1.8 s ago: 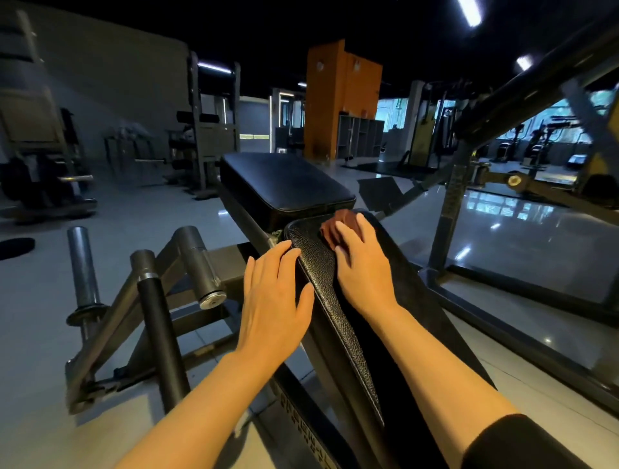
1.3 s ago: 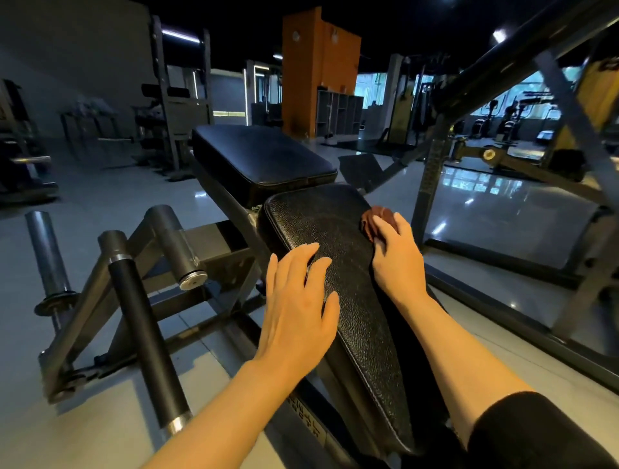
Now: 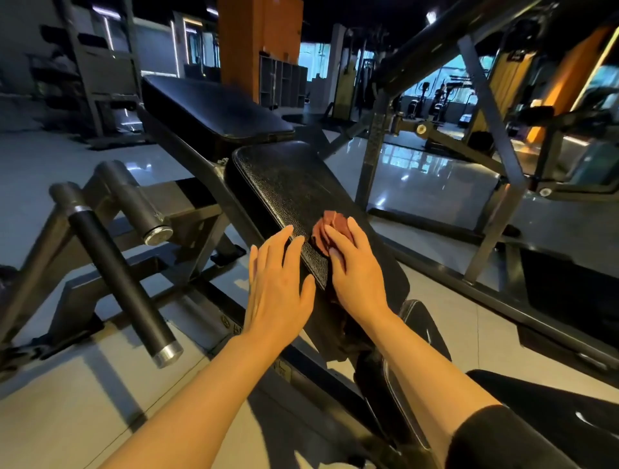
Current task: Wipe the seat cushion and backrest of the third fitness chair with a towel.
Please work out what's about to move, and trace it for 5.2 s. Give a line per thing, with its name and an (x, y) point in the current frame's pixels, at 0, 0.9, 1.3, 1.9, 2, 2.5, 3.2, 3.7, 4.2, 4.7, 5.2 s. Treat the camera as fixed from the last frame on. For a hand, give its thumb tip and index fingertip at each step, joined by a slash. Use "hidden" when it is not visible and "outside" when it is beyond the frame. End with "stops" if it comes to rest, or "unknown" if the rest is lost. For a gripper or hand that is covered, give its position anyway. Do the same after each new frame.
reddish-brown towel: (331, 231) (264, 155) (277, 152) (330, 186) (330, 191) (373, 248) (404, 343) (374, 303) (385, 311) (370, 290) (362, 279)
left hand: (308, 274)/(301, 235) (263, 195)/(250, 167) (271, 202)/(260, 171) (300, 234)/(289, 203) (305, 245)/(295, 213) (325, 315)/(319, 271) (371, 404)/(380, 353) (356, 360)/(358, 317) (358, 379)/(362, 328) (337, 360)/(338, 305) (338, 363)/(347, 307)
right hand: (333, 247)/(330, 223) (270, 170)/(260, 149) (282, 167)/(273, 146) (332, 199)/(325, 180) (331, 205)/(324, 187) (373, 262)/(369, 244) (423, 365)/(417, 329) (357, 327)/(361, 296) (385, 344)/(379, 306) (361, 310)/(362, 282) (352, 295)/(350, 269)

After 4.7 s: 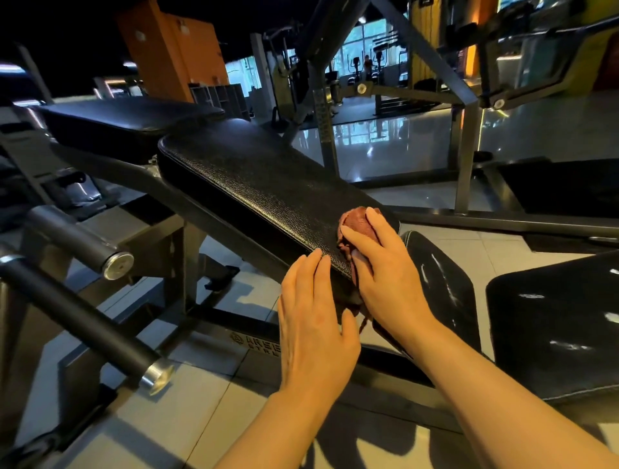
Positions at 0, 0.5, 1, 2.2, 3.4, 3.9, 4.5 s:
reddish-brown towel: (355, 228) (342, 220) (404, 269) (432, 272) (435, 247) (416, 240) (424, 243)
left hand: (347, 313)/(326, 253) (350, 316)/(336, 253) (396, 361)/(395, 301) (422, 360)/(414, 302) (430, 361)/(409, 293) (430, 357)/(405, 293) (431, 362)/(406, 294)
right hand: (353, 252)/(344, 224) (338, 240)/(327, 216) (391, 297)/(383, 260) (444, 295)/(425, 261) (437, 264)/(424, 242) (423, 262)/(408, 240) (423, 255)/(414, 233)

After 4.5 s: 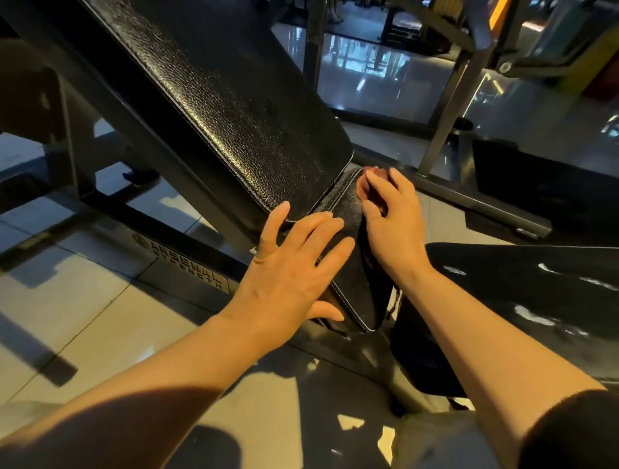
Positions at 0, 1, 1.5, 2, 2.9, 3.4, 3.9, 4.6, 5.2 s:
reddish-brown towel: (372, 187) (393, 248) (385, 252) (377, 251) (355, 243) (368, 272) (341, 276) (357, 253) (388, 277)
left hand: (332, 318)/(331, 240) (318, 314)/(324, 245) (307, 328)/(323, 249) (305, 338)/(311, 254) (317, 334)/(321, 249) (327, 333)/(325, 246) (316, 334)/(313, 246) (324, 343)/(324, 251) (328, 339)/(331, 249)
right hand: (366, 201)/(366, 172) (384, 268)/(374, 238) (377, 280)/(371, 237) (367, 284)/(361, 232) (335, 269)/(339, 221) (363, 299)/(357, 254) (349, 295)/(341, 256) (364, 272)/(362, 231) (393, 276)/(391, 246)

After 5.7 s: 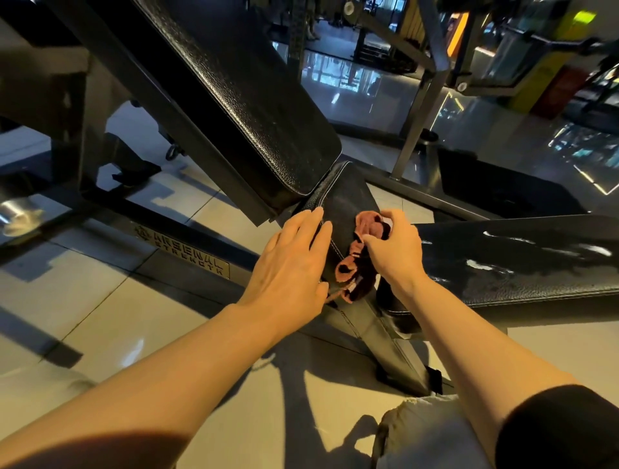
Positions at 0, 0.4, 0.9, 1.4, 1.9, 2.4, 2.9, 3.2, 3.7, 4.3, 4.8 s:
reddish-brown towel: (364, 242) (362, 226) (366, 205) (368, 196) (360, 177) (358, 166) (354, 165) (372, 187) (382, 207) (374, 203) (375, 204)
left hand: (335, 275)/(334, 210) (327, 247)/(323, 206) (341, 232)/(327, 200) (343, 230)/(332, 201) (342, 231)/(337, 201) (344, 227)/(339, 203) (344, 227)/(340, 203) (345, 231)/(340, 202) (342, 245)/(341, 206) (334, 258)/(330, 212) (329, 262)/(327, 215)
right hand: (362, 231)/(372, 209) (360, 218)/(364, 195) (366, 207)/(371, 182) (365, 199)/(368, 181) (357, 186)/(355, 166) (355, 176)/(351, 158) (351, 178)/(345, 159) (372, 197)/(368, 180) (382, 227)/(374, 201) (373, 230)/(366, 202) (371, 226)/(365, 203)

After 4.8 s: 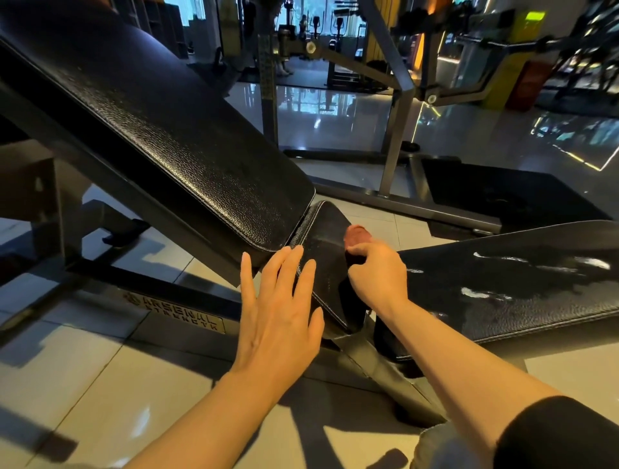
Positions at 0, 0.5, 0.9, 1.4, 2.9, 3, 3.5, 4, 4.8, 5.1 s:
reddish-brown towel: (356, 241) (357, 251) (364, 264) (359, 269) (321, 266) (332, 275) (324, 262) (347, 248) (343, 272) (320, 254)
left hand: (315, 314)/(305, 264) (310, 320)/(303, 266) (313, 328)/(303, 269) (310, 339)/(298, 273) (305, 352)/(290, 279) (307, 349)/(291, 278) (312, 344)/(299, 274) (305, 348)/(296, 283) (310, 342)/(295, 278) (305, 340)/(291, 274)
right hand: (355, 264)/(346, 241) (357, 276)/(351, 248) (365, 291)/(357, 264) (357, 295)/(350, 268) (320, 294)/(307, 266) (331, 303)/(320, 276) (327, 295)/(312, 260) (344, 273)/(356, 228) (349, 294)/(336, 258) (321, 268)/(320, 223)

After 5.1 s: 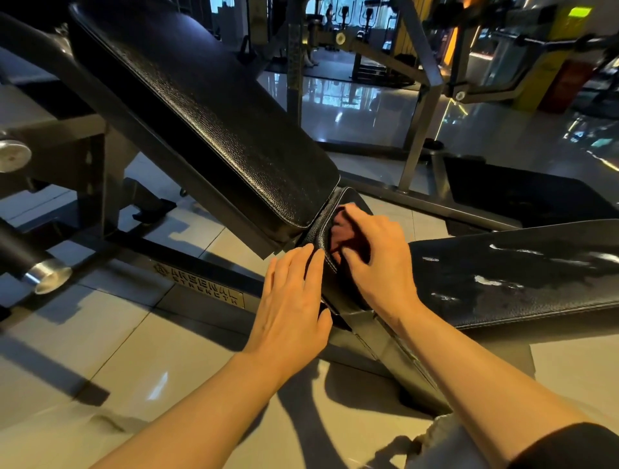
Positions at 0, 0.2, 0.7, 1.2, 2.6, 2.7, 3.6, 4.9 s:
reddish-brown towel: (344, 233) (333, 231) (362, 247) (376, 294) (361, 247) (344, 223) (365, 219) (363, 194)
left hand: (325, 311)/(317, 250) (328, 310)/(320, 249) (330, 313)/(321, 255) (336, 315)/(330, 256) (335, 302)/(333, 256) (337, 298)/(334, 251) (348, 266)/(335, 238) (358, 243)/(348, 218)
right hand: (345, 246)/(347, 205) (340, 253)/(329, 220) (364, 246)/(364, 217) (371, 280)/(362, 254) (361, 242)/(367, 208) (340, 242)/(340, 208) (359, 230)/(359, 202) (362, 205)/(358, 183)

